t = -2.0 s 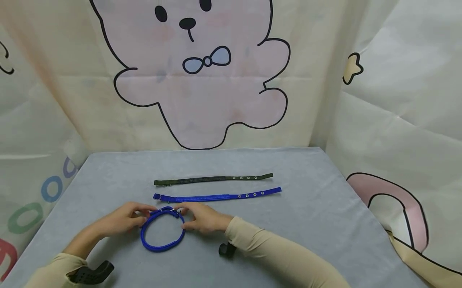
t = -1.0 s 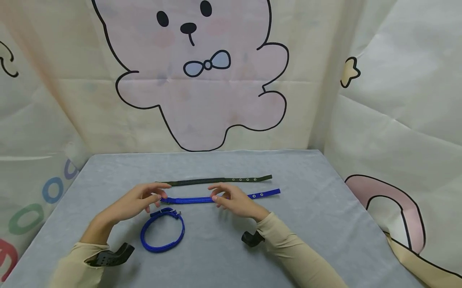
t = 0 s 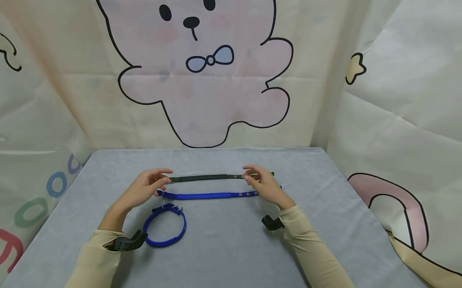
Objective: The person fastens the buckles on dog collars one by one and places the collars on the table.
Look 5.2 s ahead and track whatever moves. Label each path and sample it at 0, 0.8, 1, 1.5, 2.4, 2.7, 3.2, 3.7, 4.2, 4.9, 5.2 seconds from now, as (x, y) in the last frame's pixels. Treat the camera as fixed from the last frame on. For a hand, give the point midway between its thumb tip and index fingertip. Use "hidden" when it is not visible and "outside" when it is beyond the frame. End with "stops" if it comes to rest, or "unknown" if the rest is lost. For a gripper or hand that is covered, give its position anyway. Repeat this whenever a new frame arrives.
blue dog collar: (218, 195) (218, 195) (218, 195) (217, 195) (214, 195) (215, 195) (214, 198) (214, 205) (215, 218) stops
left hand: (172, 176) (167, 179) (168, 182) (168, 194) (170, 185) (171, 180) (174, 178) (181, 185) (192, 190) stops
right hand: (246, 173) (265, 175) (269, 178) (272, 180) (257, 174) (259, 174) (253, 174) (244, 175) (233, 186) (238, 189) (236, 193)

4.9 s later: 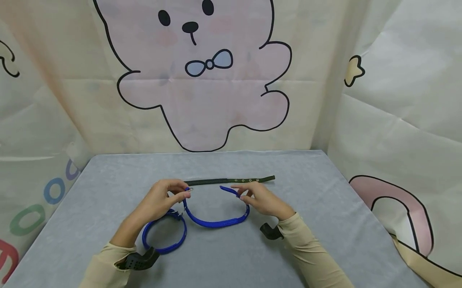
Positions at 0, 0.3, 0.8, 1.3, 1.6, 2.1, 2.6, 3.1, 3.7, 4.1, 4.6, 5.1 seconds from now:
blue dog collar: (216, 225) (216, 225) (215, 227) (215, 227) (214, 229) (213, 224) (214, 227) (213, 225) (210, 221) (208, 224) (206, 228) (206, 229)
left hand: (192, 194) (195, 195) (201, 198) (206, 196) (209, 199) (210, 198) (215, 205) (216, 201) (221, 208) (221, 208) (220, 210) (215, 201)
right hand: (239, 194) (237, 197) (227, 198) (222, 202) (221, 204) (221, 205) (218, 203) (216, 198) (213, 202) (215, 201) (220, 195) (226, 189)

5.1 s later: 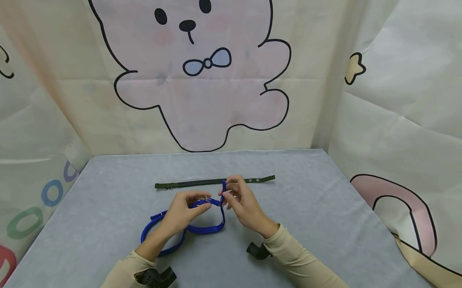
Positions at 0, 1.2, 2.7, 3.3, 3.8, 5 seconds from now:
right hand: (225, 189) (217, 199) (215, 201) (216, 200) (215, 200) (223, 190)

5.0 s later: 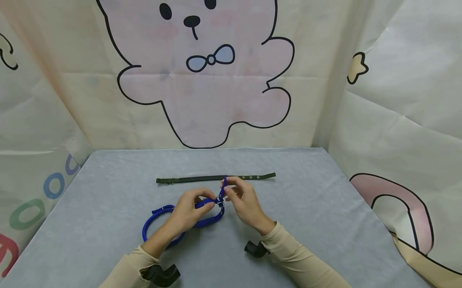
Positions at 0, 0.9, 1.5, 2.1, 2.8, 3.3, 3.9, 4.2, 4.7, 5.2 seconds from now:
left hand: (219, 203) (220, 201) (220, 201) (215, 198) (216, 196) (215, 197) (214, 195) (214, 194) (215, 193) (211, 188)
right hand: (225, 185) (226, 184) (220, 192) (221, 190) (221, 187) (223, 190) (220, 190) (219, 195) (220, 194) (215, 195)

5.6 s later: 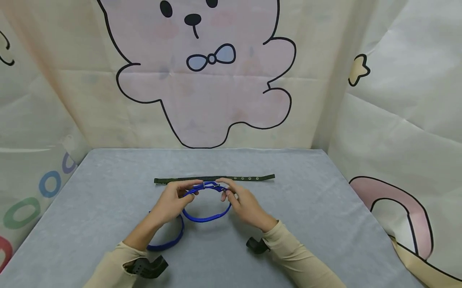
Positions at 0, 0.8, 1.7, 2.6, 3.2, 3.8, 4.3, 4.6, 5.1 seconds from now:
blue dog collar: (204, 220) (205, 229) (207, 242) stops
left hand: (202, 190) (196, 197) (198, 213) (199, 213) (199, 213) (197, 208) (184, 183) (166, 171) (158, 181)
right hand: (223, 186) (221, 198) (221, 213) (222, 214) (222, 213) (223, 212) (234, 189) (250, 177) (269, 172)

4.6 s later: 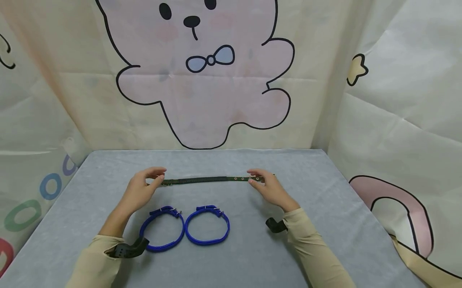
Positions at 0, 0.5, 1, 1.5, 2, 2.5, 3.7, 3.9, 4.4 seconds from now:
dark green dog collar: (215, 179) (215, 179) (215, 179) (213, 179) (214, 194) (214, 203) (209, 202) (207, 207) (209, 213)
left hand: (166, 173) (158, 182) (162, 187) (162, 178) (173, 173) (179, 175) (167, 168) (179, 171) (191, 180)
right hand: (251, 177) (270, 172) (269, 174) (262, 170) (257, 169) (248, 179) (238, 183) (235, 185) (232, 185)

